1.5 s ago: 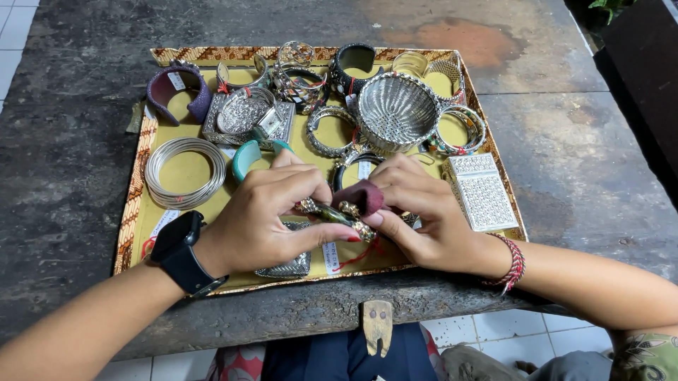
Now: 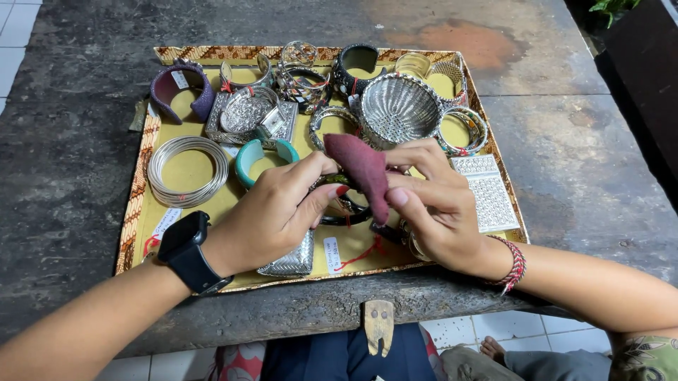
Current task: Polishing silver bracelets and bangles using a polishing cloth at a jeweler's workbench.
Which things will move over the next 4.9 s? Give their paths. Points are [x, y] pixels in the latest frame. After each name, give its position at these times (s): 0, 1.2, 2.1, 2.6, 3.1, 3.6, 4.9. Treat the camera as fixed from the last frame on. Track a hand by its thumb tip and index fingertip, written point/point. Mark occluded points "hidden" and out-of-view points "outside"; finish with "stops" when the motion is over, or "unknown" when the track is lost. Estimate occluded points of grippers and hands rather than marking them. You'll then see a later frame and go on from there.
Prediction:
black bangle with ornate silver fittings: [341, 198] [343, 184] [343, 191] stops
maroon polishing cloth: [362, 171] [375, 169] [368, 183] stops
left hand: [334, 189]/[336, 187] [331, 184]/[329, 169] [338, 199]/[335, 187] [338, 198]/[335, 187] [340, 199]/[337, 186] [340, 200]/[337, 184] [344, 199]/[339, 190]
right hand: [396, 192]/[371, 184] [399, 174]/[389, 200] [374, 195]/[377, 184] [372, 194]/[375, 184] [373, 194]/[376, 181] [373, 193]/[375, 180] [372, 199]/[384, 182]

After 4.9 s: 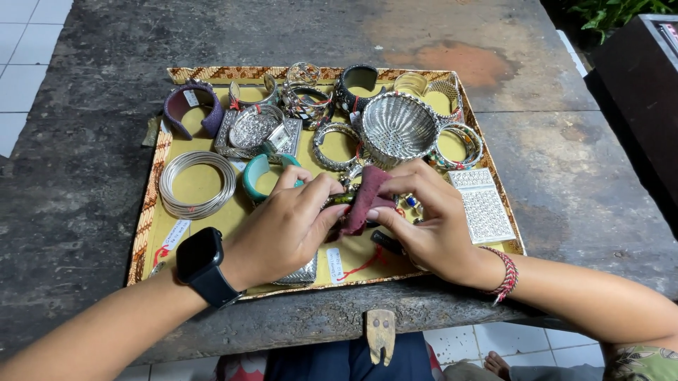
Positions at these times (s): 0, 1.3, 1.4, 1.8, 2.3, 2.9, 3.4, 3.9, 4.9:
maroon polishing cloth: [367, 198] [372, 207] [369, 194] [370, 208] [378, 201] [380, 197] [373, 201] [376, 215] [383, 220]
left hand: [344, 211]/[339, 202] [348, 222]/[345, 211] [339, 214]/[334, 205] [349, 227]/[343, 214] [347, 224]/[342, 209] [343, 214]/[351, 185] [342, 216]/[351, 197] [348, 218]/[351, 183] [326, 195]/[333, 183]
right hand: [370, 211]/[381, 194] [369, 221]/[388, 202] [376, 206]/[384, 187] [369, 219]/[386, 196] [371, 213]/[392, 204] [381, 195]/[392, 181] [384, 203]/[383, 182] [386, 194]/[394, 196] [394, 182]/[383, 168]

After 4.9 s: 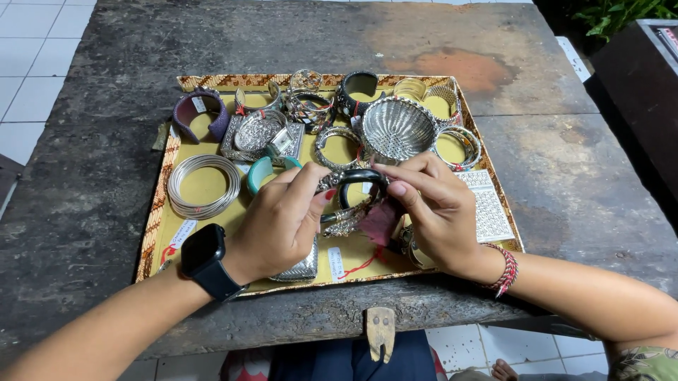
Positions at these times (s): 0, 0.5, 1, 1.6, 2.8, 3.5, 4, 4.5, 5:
maroon polishing cloth: [381, 219] [374, 201] [372, 191] [374, 199] [375, 205] [367, 197] stops
right hand: [392, 182]/[381, 169] [379, 190]/[377, 160] [380, 185]/[384, 172] [376, 192]/[375, 180] [379, 190]/[376, 194] [373, 194]/[366, 186] [378, 190]/[363, 185] [381, 188]/[366, 195] [393, 187]/[375, 200]

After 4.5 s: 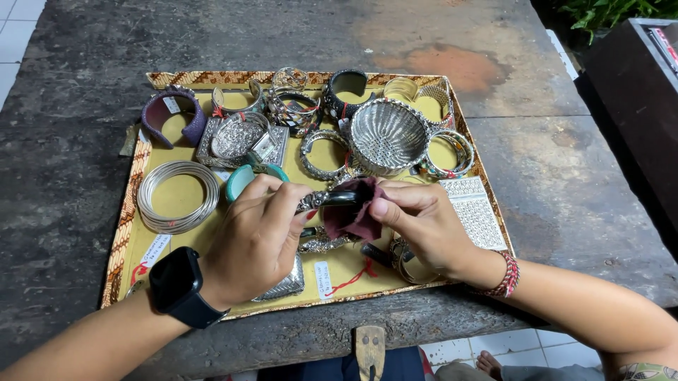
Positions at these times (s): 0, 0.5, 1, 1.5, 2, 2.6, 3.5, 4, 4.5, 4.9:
black bangle with ornate silver fittings: [329, 213] [332, 214] [335, 210] [333, 205] [329, 199] [334, 202] [321, 211] [333, 215] stops
maroon polishing cloth: [355, 210] [358, 209] [383, 176] [373, 186] [363, 187] [377, 177] [378, 177] [395, 195] [393, 197] [370, 181]
left hand: [304, 214]/[311, 199] [302, 211]/[310, 197] [296, 206]/[305, 190] [299, 203]/[305, 187] [290, 192]/[299, 190] [310, 204]/[307, 198] [287, 197]/[292, 194] [312, 210]/[305, 204] [316, 209]/[307, 201] [318, 211]/[311, 200]
right hand: [369, 201]/[354, 207] [382, 197]/[364, 211] [409, 149]/[380, 165] [383, 183]/[357, 169] [375, 194]/[356, 173] [370, 194]/[364, 183] [390, 180]/[364, 177] [406, 176]/[391, 188] [396, 198]/[380, 183] [382, 190]/[369, 181]

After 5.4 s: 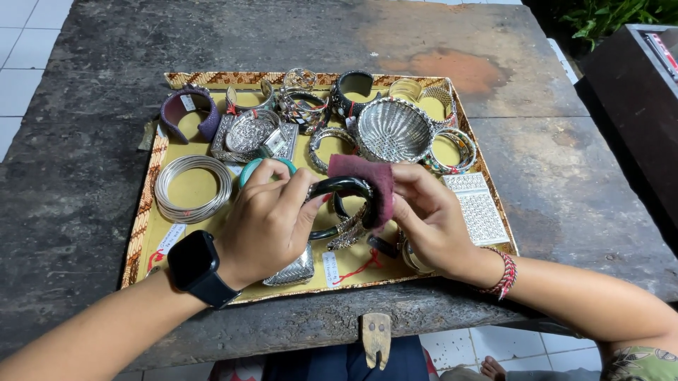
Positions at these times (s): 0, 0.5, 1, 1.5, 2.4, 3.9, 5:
black bangle with ornate silver fittings: [338, 206] [345, 216] [349, 221] [348, 220] [352, 227] [350, 215] [348, 219]
maroon polishing cloth: [367, 184] [375, 215] [380, 225] [381, 221] [381, 234] [380, 209] [385, 214]
left hand: [326, 200]/[318, 190] [334, 217]/[326, 203] [335, 225]/[328, 211] [338, 223]/[327, 210] [341, 225]/[331, 212] [331, 209]/[322, 203] [335, 214]/[325, 211]
right hand: [390, 197]/[379, 176] [376, 206]/[365, 226] [383, 209]/[381, 231] [385, 209]/[380, 229] [383, 206]/[390, 243] [387, 196]/[363, 197] [383, 208]/[380, 227]

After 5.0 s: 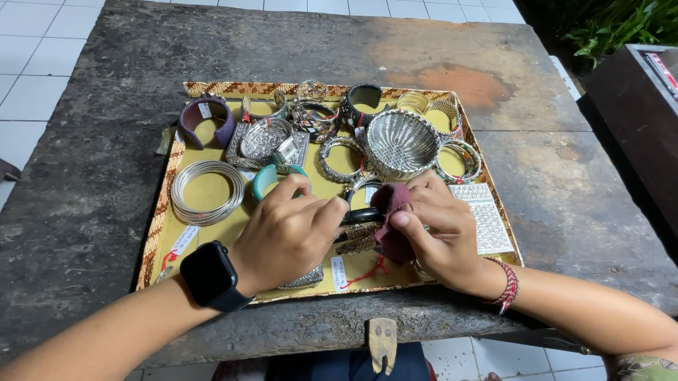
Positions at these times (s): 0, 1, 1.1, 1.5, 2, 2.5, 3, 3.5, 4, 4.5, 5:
maroon polishing cloth: [392, 219] [384, 227] [385, 228] [383, 217] [385, 214] [378, 210] [378, 215] [382, 221] [376, 210] [384, 224] [381, 212]
left hand: [344, 219]/[335, 216] [345, 217]/[332, 217] [345, 218]/[333, 217] [346, 217]/[337, 215] [342, 218]/[331, 209] [343, 219]/[334, 210] [342, 217]/[332, 208] [343, 220]/[332, 211] [342, 214]/[332, 201] [347, 223]/[338, 213] [343, 220]/[335, 207]
right hand: [391, 213]/[387, 232] [383, 223]/[377, 207] [381, 220]/[372, 203] [389, 214]/[381, 204] [405, 223]/[385, 217] [380, 219]/[382, 206] [388, 205]/[374, 204] [385, 215]/[367, 206] [390, 211]/[368, 195] [392, 205]/[386, 222] [386, 213]/[389, 211]

